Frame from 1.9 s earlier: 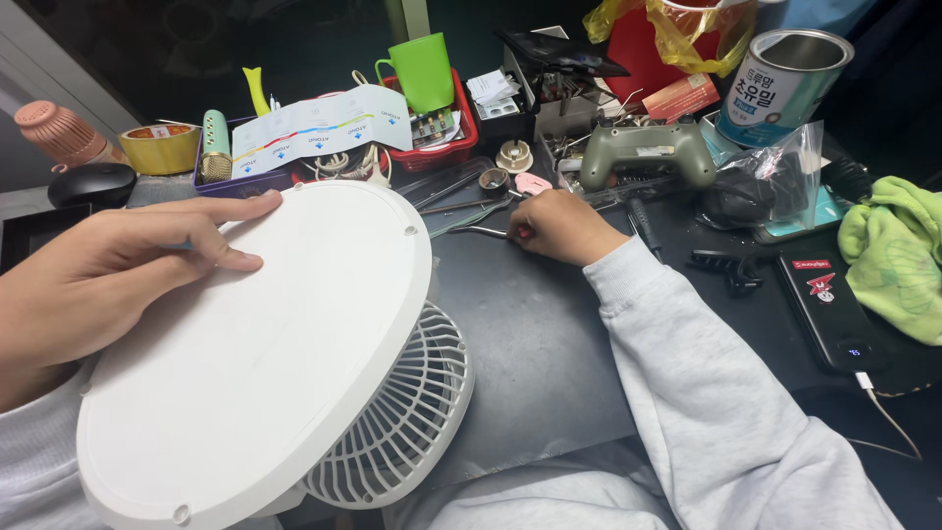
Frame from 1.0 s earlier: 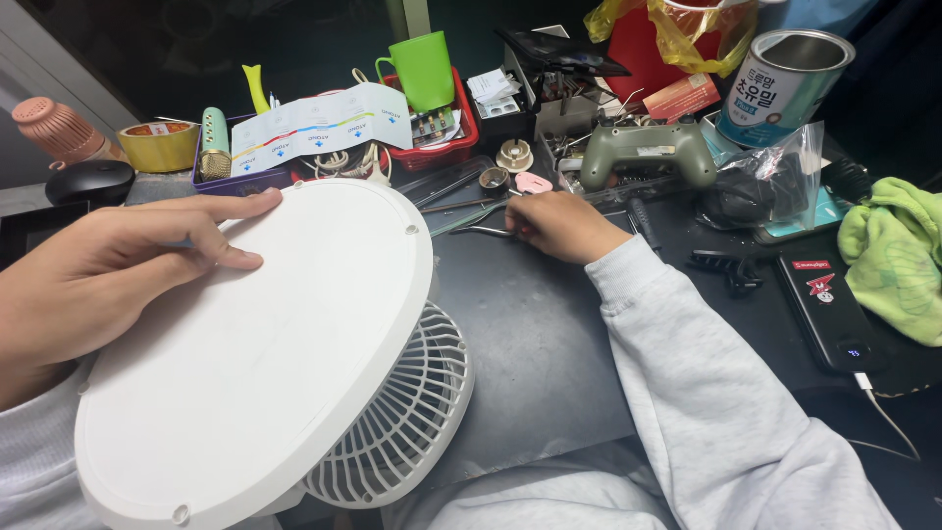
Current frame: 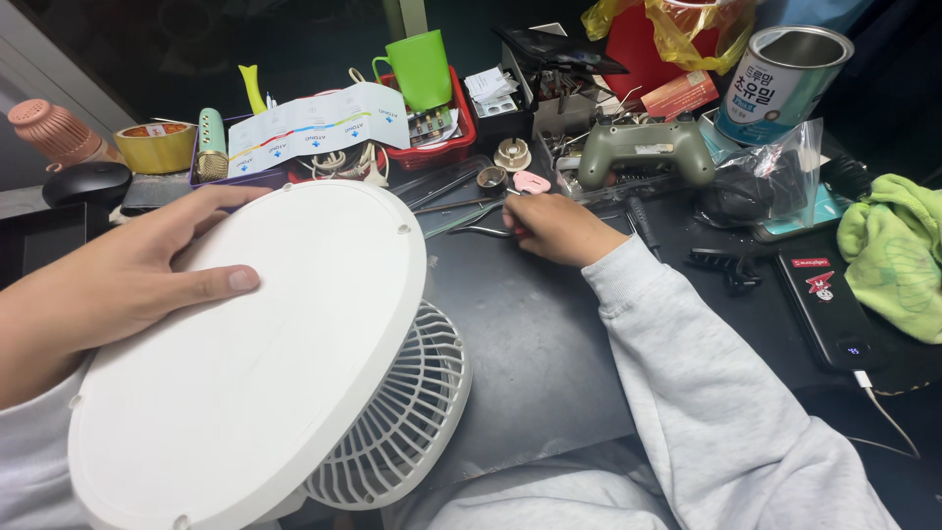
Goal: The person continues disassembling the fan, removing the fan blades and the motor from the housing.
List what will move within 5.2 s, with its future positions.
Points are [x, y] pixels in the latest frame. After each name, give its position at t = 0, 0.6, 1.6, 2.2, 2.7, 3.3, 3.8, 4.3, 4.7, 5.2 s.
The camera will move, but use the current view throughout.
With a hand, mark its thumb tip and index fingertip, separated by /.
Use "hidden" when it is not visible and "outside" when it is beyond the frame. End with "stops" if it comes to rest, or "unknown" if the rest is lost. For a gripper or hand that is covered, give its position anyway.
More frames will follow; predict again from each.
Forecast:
white fan body: [386, 405] [319, 423] [335, 423] [336, 422] [337, 423] [360, 431] [417, 464] [467, 448] [486, 449] [490, 452]
white oval base cover: [250, 353] [150, 377] [160, 383] [161, 381] [164, 382] [177, 383] [254, 389] [415, 314] [448, 306] [448, 309]
red and black screwdriver: [518, 228] [447, 213] [343, 243] [349, 240] [380, 213] [405, 188] [474, 320] [620, 287] [663, 259] [666, 257]
left hand: [254, 277]/[269, 200] [143, 324]/[196, 217] [157, 324]/[208, 221] [158, 324]/[208, 221] [167, 314]/[215, 220] [200, 306]/[245, 220] [283, 266]/[304, 219] [219, 195]/[322, 135] [264, 240]/[358, 160] [260, 244]/[364, 175]
right hand: [531, 242]/[517, 228] [472, 248]/[459, 240] [365, 246]/[354, 247] [362, 252]/[355, 239] [371, 187]/[359, 182] [349, 229]/[332, 195] [430, 419]/[355, 334] [575, 383]/[513, 276] [632, 355]/[561, 264] [631, 347]/[544, 258]

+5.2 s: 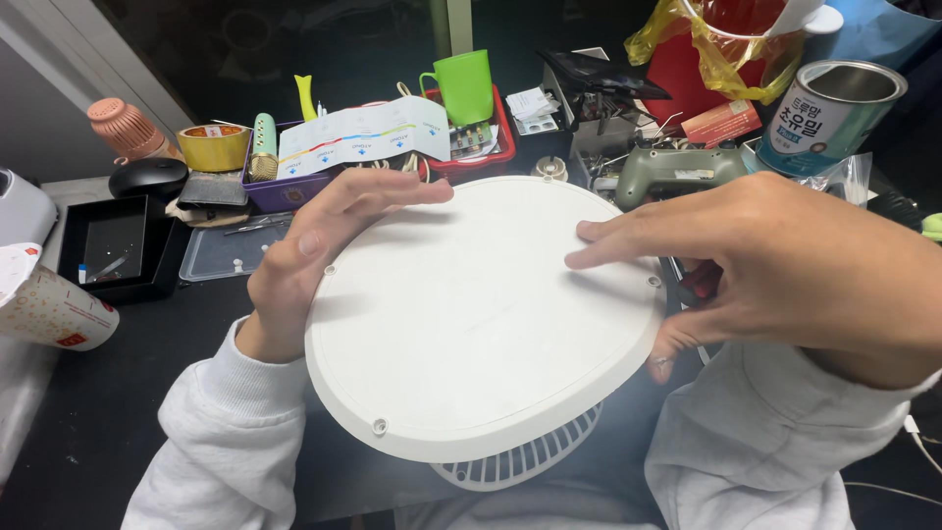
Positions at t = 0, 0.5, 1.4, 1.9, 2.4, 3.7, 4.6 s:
white fan body: [512, 458] [513, 459] [476, 330] [476, 330] [476, 330] [477, 330] [536, 290]
white oval base cover: [484, 315] [473, 313] hidden [250, 70] [169, 206] [188, 404] [183, 395]
red and black screwdriver: [698, 280] [711, 269] [702, 191] [623, 139] hidden [609, 185] [665, 171]
left hand: [325, 241]/[415, 184] [312, 239]/[406, 189] [168, 218]/[257, 164] [218, 145]/[182, 162] [21, 164]/[57, 137] [125, 372]/[126, 328] [411, 279]/[412, 173]
right hand: [658, 366]/[577, 273] [657, 365]/[592, 261] [612, 217]/[582, 161] [533, 144]/[531, 91] [542, 221]/[523, 162] [590, 204]/[531, 180] [676, 190]/[599, 160]

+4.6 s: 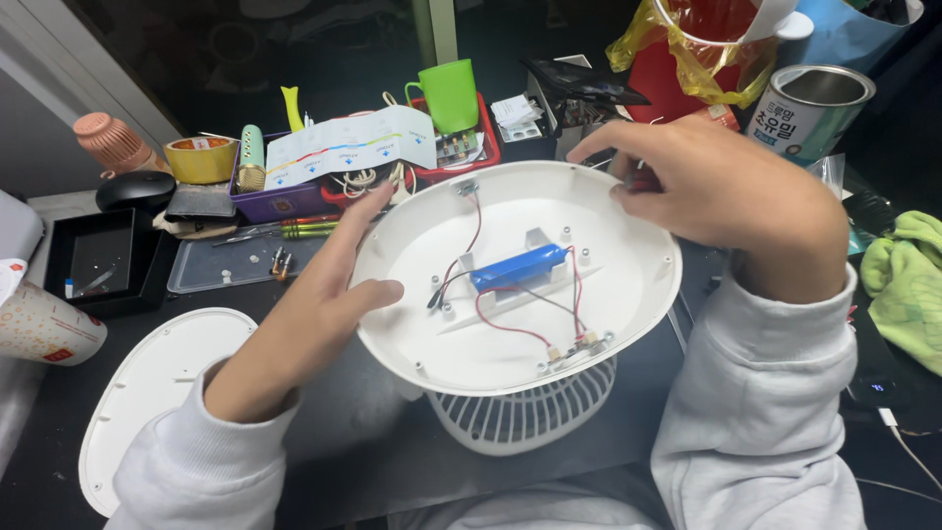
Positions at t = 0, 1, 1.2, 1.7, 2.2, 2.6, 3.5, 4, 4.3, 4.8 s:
white fan body: [515, 294] [535, 325] [529, 343] [539, 339] [544, 335] [545, 335] [501, 283] [504, 278] stops
red and black screwdriver: [639, 177] [616, 187] [623, 183] [647, 171] [686, 151] [647, 162] [699, 314] [704, 266] [632, 278] [600, 297]
left hand: [392, 286]/[394, 183] [423, 240]/[463, 153] [430, 243]/[503, 185] [446, 253]/[550, 183] [457, 248]/[556, 185] [464, 249]/[555, 185] [432, 189]/[448, 167] [432, 184]/[449, 169] [428, 184]/[447, 174] [422, 185]/[445, 175]
right hand: [650, 194]/[576, 167] [573, 204]/[559, 179] [562, 205]/[544, 185] [593, 185]/[556, 157] [668, 165]/[775, 91] [599, 188]/[716, 92] [675, 379]/[727, 261] [666, 299]/[735, 214] [617, 304]/[611, 289] [602, 310]/[618, 321]

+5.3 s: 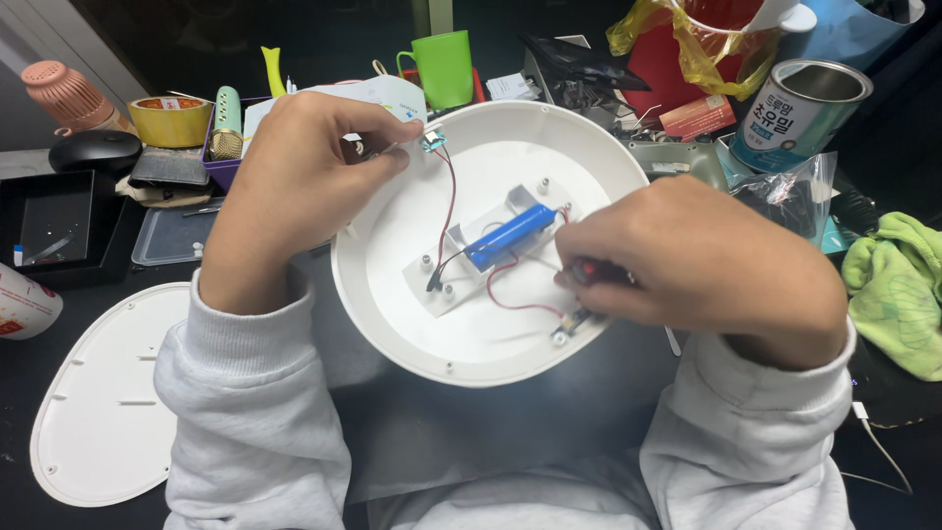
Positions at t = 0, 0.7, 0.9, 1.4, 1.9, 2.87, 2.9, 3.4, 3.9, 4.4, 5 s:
white fan body: [492, 246] [490, 234] [488, 233] [492, 235] [496, 236] [503, 237] [503, 237] [510, 241] [508, 236] [496, 214] [490, 215]
red and black screwdriver: [589, 271] [591, 227] [587, 224] [590, 217] [599, 220] [619, 242] [618, 242] [621, 250] [634, 248] [611, 280] [603, 260]
red and black wire with connector: [437, 275] [444, 252] [442, 251] [450, 247] [454, 252] [450, 266] [450, 267] [458, 273] [481, 247] [486, 209] [431, 211]
left hand: [398, 155]/[424, 142] [391, 151]/[414, 141] [388, 154]/[414, 139] [393, 156]/[416, 138] [399, 155]/[418, 138] [404, 152]/[427, 142] [407, 152]/[425, 145] [446, 158]/[427, 159] [584, 305]/[569, 346] [480, 321]/[489, 338] [523, 329]/[505, 301]
right hand: [591, 290]/[611, 283] [590, 248]/[608, 246] [594, 237]/[605, 240] [581, 239]/[606, 241] [573, 242]/[615, 252] [602, 266]/[618, 279] [608, 265]/[619, 280] [608, 276]/[606, 290] [622, 274]/[620, 271] [577, 293]/[604, 284] [552, 287]/[567, 271]

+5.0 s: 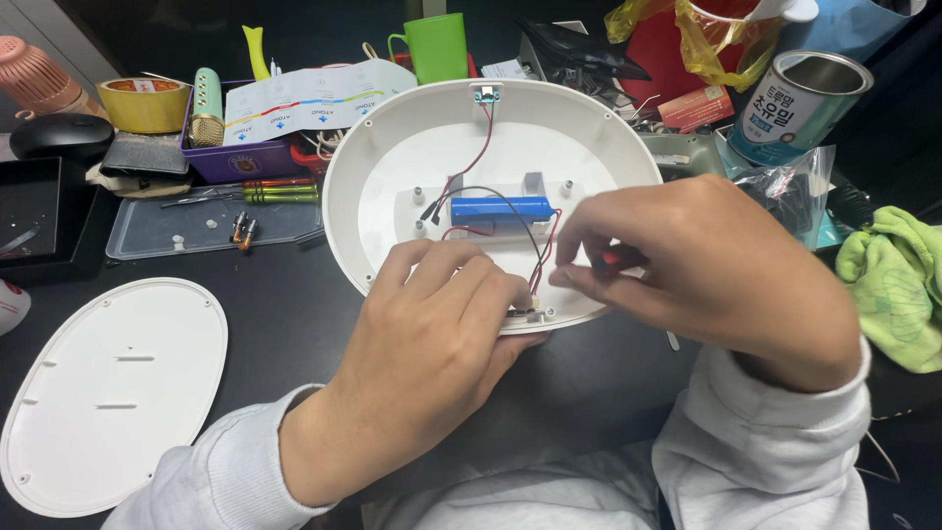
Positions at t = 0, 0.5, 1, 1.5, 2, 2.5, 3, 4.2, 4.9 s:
white fan body: [493, 211] [493, 211] [494, 212] [495, 213] [497, 216] [500, 217] [499, 218] [508, 213] [512, 213]
red and black screwdriver: [612, 259] [602, 299] [603, 302] [603, 300] [608, 313] [605, 319] [602, 322] [585, 278] [576, 265]
red and black wire with connector: [439, 203] [439, 203] [439, 203] [439, 203] [439, 203] [439, 203] [437, 216] [461, 210] [453, 201]
left hand: [526, 331]/[509, 302] [518, 329]/[513, 299] [515, 323]/[511, 298] [485, 305]/[511, 304] [474, 313]/[508, 313] [466, 329]/[510, 318] [468, 328]/[516, 316] [484, 308]/[523, 309] [487, 309]/[520, 309]
right hand: [559, 288]/[574, 270] [573, 339]/[557, 299] [566, 336]/[542, 300] [567, 338]/[555, 305] [566, 346]/[554, 317] [572, 351]/[550, 318] [567, 349]/[548, 313] [551, 279]/[554, 291] [560, 244]/[550, 273]

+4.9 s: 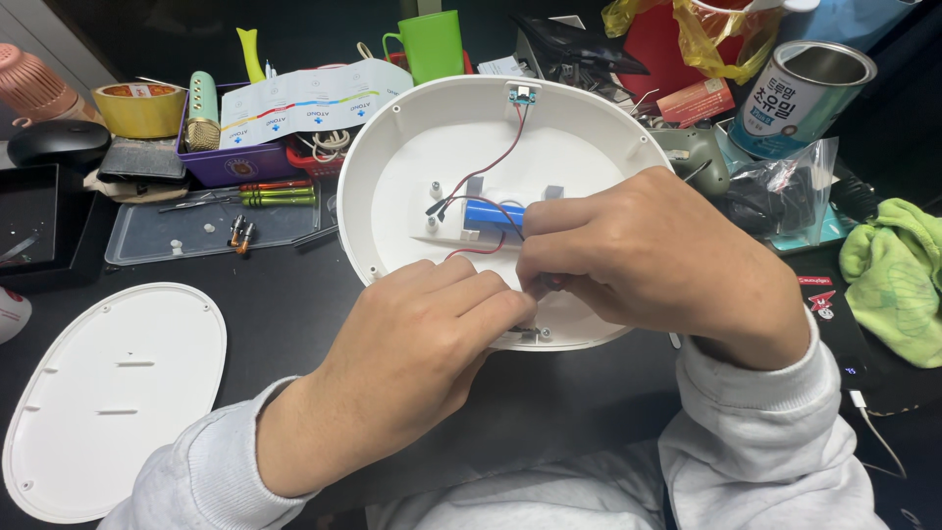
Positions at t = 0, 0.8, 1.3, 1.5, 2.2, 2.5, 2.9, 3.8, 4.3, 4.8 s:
white fan body: [506, 213] [502, 213] [496, 211] [504, 211] [571, 259] [569, 255] [568, 262] [503, 233] [519, 243] [523, 250]
red and black screwdriver: [572, 265] [561, 250] [570, 203] [578, 197] [690, 124] [692, 146] [717, 149] [694, 293] [592, 324] [576, 344]
red and black wire with connector: [445, 203] [461, 204] [507, 146] [525, 137] [642, 79] [643, 76] [700, 62] [447, 235] stops
left hand: [483, 311]/[516, 311] [480, 308]/[513, 311] [481, 305]/[505, 312] [481, 307]/[505, 313] [457, 356]/[509, 361] [444, 341]/[496, 346] [459, 353]/[499, 363] [425, 325]/[452, 334] [504, 350]/[513, 355] [492, 353]/[487, 385]
right hand: [555, 244]/[546, 273] [588, 218]/[545, 252] [572, 170]/[546, 217] [572, 159]/[551, 207] [611, 120]/[615, 125] [641, 137]/[608, 133] [674, 154]/[642, 165] [579, 278]/[591, 254] [558, 297]/[561, 326] [558, 325]/[577, 346]

